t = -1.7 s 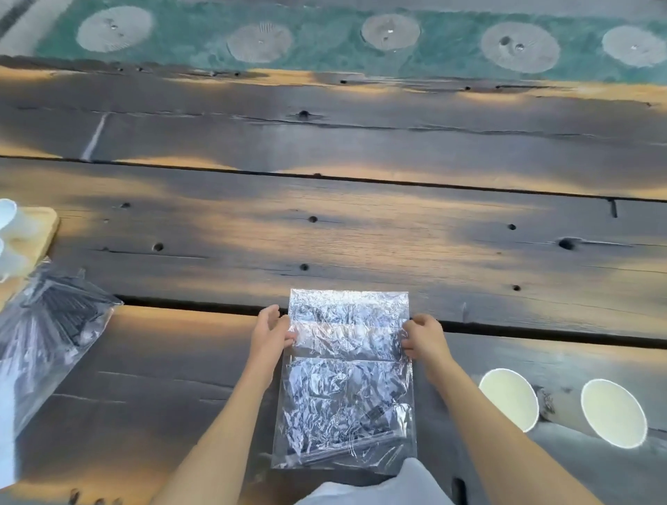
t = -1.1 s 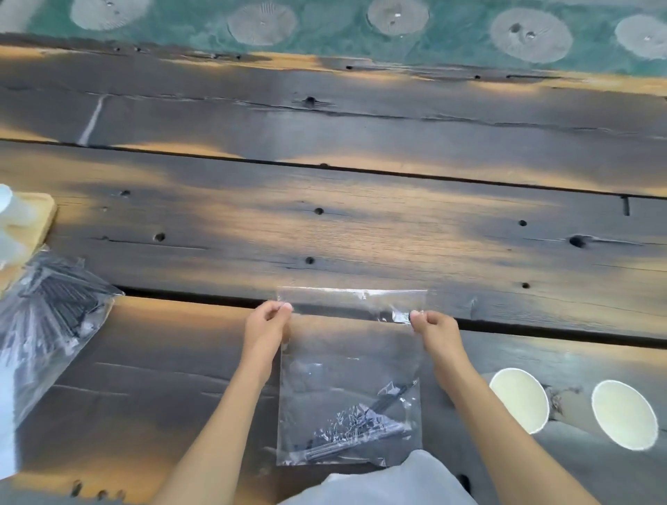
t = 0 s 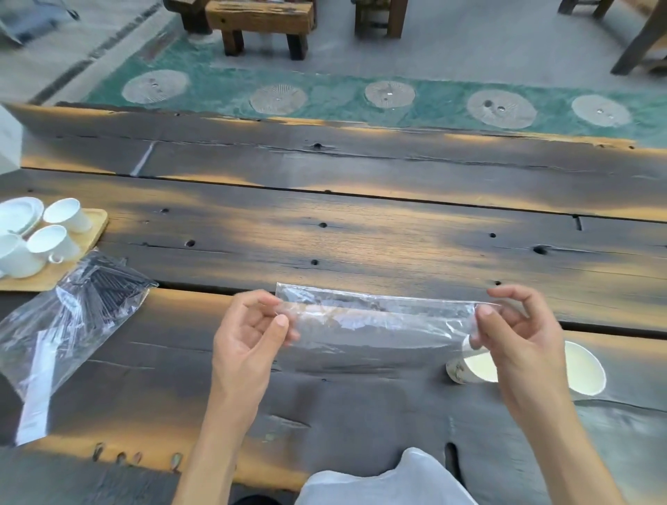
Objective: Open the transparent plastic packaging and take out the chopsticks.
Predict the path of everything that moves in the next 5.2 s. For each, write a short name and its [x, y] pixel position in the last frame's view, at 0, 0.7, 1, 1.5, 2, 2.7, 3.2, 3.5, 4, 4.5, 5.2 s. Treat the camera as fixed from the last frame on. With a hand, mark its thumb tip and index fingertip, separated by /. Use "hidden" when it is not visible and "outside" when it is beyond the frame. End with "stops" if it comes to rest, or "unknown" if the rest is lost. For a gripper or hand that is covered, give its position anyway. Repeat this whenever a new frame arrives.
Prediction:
clear plastic bag: [375, 333] [388, 368] [371, 384] [371, 407] [364, 379] [361, 365] [378, 358] [372, 367] [357, 394] [357, 403] [371, 283]
left hand: [283, 319]/[281, 306] [342, 336]/[333, 307] [345, 345]/[332, 314] [363, 376]/[354, 333] [302, 332]/[302, 338] [265, 311]/[273, 312] [344, 336]/[334, 319] [340, 313]/[336, 330] [378, 339]/[368, 334] [358, 309]/[348, 329] [309, 329]/[293, 321]
right hand: [479, 310]/[489, 297] [342, 341]/[340, 328] [350, 336]/[351, 342] [353, 343]/[354, 355] [464, 325]/[490, 278] [448, 332]/[439, 348] [445, 339]/[439, 359] [446, 334]/[444, 366] [429, 341]/[444, 383] [432, 349]/[452, 388] [464, 263]/[445, 286]

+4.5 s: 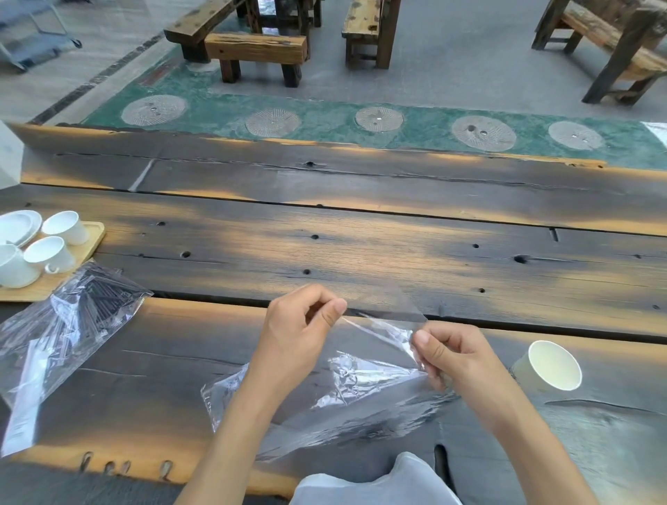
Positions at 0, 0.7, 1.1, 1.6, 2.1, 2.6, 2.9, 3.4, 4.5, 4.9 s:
clear plastic bag: [344, 385] [355, 270] [380, 210] [371, 251] [361, 274] [370, 284] [376, 293] [379, 305] [396, 366] [397, 375]
bunch of black chopsticks: hidden [372, 345] [355, 317] [294, 305] [287, 312] [294, 318] [303, 320] [299, 325] [333, 340] [356, 342]
bunch of clear-wrapped chopsticks: hidden [362, 352] [334, 318] [267, 300] [258, 305] [264, 303] [270, 301] [265, 298] [322, 304] [331, 311]
left hand: [344, 299]/[335, 318] [300, 323]/[285, 315] [351, 305]/[372, 305] [306, 317]/[304, 301] [295, 326]/[298, 320] [301, 335]/[297, 316] [307, 333]/[302, 313] [298, 332]/[298, 312] [312, 315]/[335, 325] [323, 328]/[333, 326]
right hand: [411, 333]/[431, 369] [435, 251]/[419, 270] [471, 233]/[450, 240] [512, 261]/[513, 235] [460, 258]/[453, 237] [466, 279]/[463, 283] [478, 289]/[473, 292] [473, 272]/[425, 290] [344, 353]/[341, 339] [335, 351]/[340, 355]

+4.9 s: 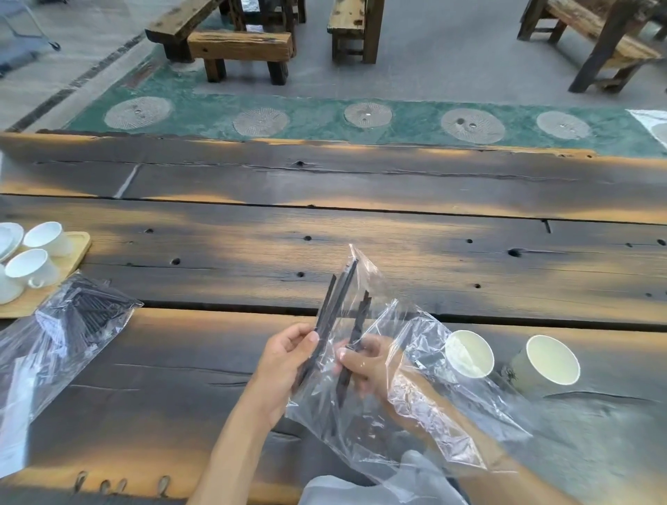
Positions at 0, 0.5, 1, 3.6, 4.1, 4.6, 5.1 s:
clear plastic bag: [396, 380] [399, 376] [405, 388] [345, 384] [338, 351] [283, 345] [244, 305]
bunch of black chopsticks: [352, 349] [377, 352] [370, 345] [378, 362] [378, 355] [385, 337] [370, 348]
bunch of clear-wrapped chopsticks: [326, 318] [317, 317] [339, 344] [375, 360] [376, 356] [384, 340] [366, 353]
left hand: [318, 335]/[328, 333] [303, 328]/[309, 332] [336, 345]/[328, 350] [279, 313]/[286, 320] [256, 294]/[264, 305] [210, 332]/[214, 335] [214, 359]/[216, 359]
right hand: [331, 359]/[337, 364] [354, 328]/[344, 323] [339, 337]/[351, 346] [352, 335]/[347, 350] [358, 335]/[354, 352] [374, 316]/[372, 327] [363, 341]/[359, 343]

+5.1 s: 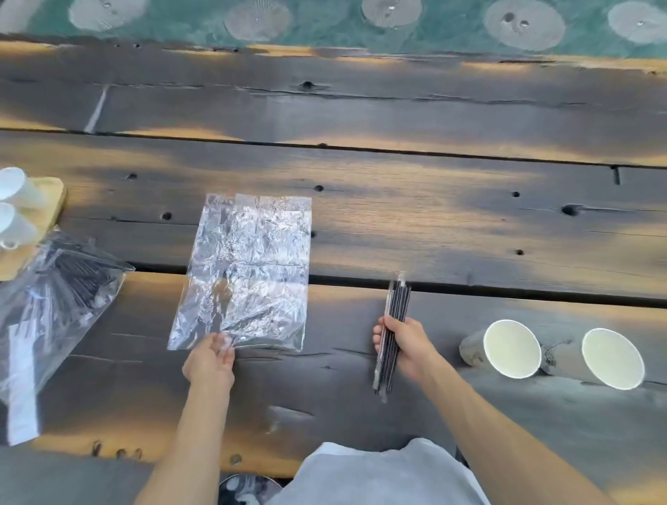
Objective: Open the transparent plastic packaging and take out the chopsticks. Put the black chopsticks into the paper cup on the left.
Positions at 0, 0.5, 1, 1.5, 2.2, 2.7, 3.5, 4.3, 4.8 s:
bunch of black chopsticks: [394, 336] [390, 341] [379, 340] [379, 340] [379, 340] [379, 340] [350, 331] [317, 337] [316, 338]
bunch of clear-wrapped chopsticks: [388, 336] [388, 345] [378, 325] stops
left hand: [219, 335]/[220, 335] [261, 364]/[273, 362] [331, 335]/[331, 329] [326, 330]/[323, 333] [337, 339]/[337, 334] [334, 325]/[328, 327] [346, 320]/[351, 330] [321, 332]/[328, 331] [322, 335]/[329, 334]
right hand: [383, 320]/[380, 324] [384, 337]/[382, 335] [410, 336]/[403, 327] [411, 346]/[401, 342] [400, 340]/[391, 341] [384, 333]/[393, 342] [394, 318]/[395, 326] [355, 346]/[366, 345] [361, 346]/[364, 351]

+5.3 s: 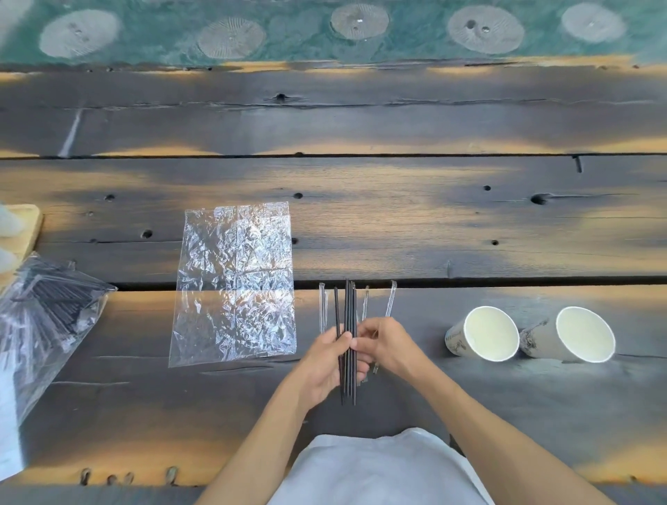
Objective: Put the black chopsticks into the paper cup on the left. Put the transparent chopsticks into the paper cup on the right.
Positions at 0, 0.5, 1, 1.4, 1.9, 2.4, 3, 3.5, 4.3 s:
bunch of black chopsticks: [349, 342] [392, 374] [493, 330] [516, 334] [560, 311] [502, 329] [507, 321] stops
bunch of clear-wrapped chopsticks: [363, 307] [363, 307] [363, 307] [363, 307] [363, 307] [363, 307] [363, 307] [363, 307] [354, 332]
left hand: [352, 334]/[364, 338] [407, 369]/[416, 381] [459, 358]/[467, 373] [476, 360]/[485, 375] [451, 354]/[464, 366] [437, 356]/[449, 366] [335, 356]/[335, 347] [321, 331]/[315, 316] [348, 331]/[355, 326]
right hand: [352, 342]/[359, 348] [387, 337]/[389, 346] [491, 307]/[496, 321] [522, 322]/[523, 328] [576, 294]/[577, 301] [506, 315]/[511, 324] [425, 308]/[415, 305] [387, 313]/[392, 320] [362, 329]/[357, 336]

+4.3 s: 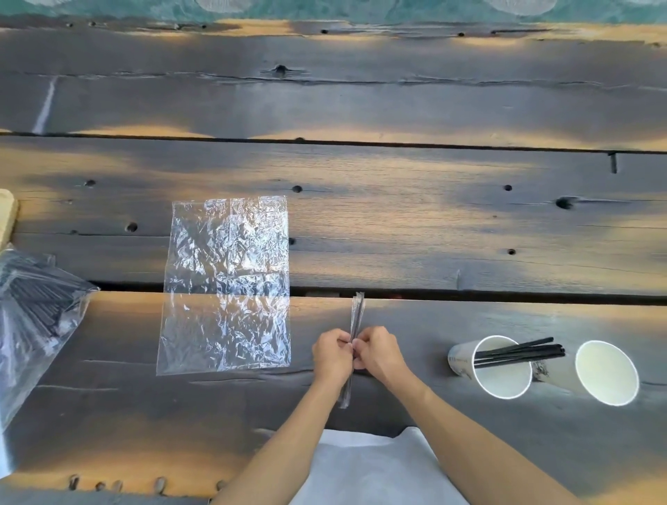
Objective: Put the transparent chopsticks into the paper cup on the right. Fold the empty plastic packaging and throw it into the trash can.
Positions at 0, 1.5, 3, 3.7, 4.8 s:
clear plastic bag: [227, 284] [227, 284] [227, 284] [227, 284] [292, 295]
bunch of clear-wrapped chopsticks: [352, 347] outside [603, 358] [603, 358] hidden
left hand: [346, 346]/[354, 340] [484, 390]/[501, 404] [349, 402]/[360, 398] [318, 394]/[307, 353] [237, 287]/[230, 277]
right hand: [361, 343]/[356, 352] outside [462, 341]/[449, 340] [352, 331]/[344, 333] [358, 240]/[352, 243]

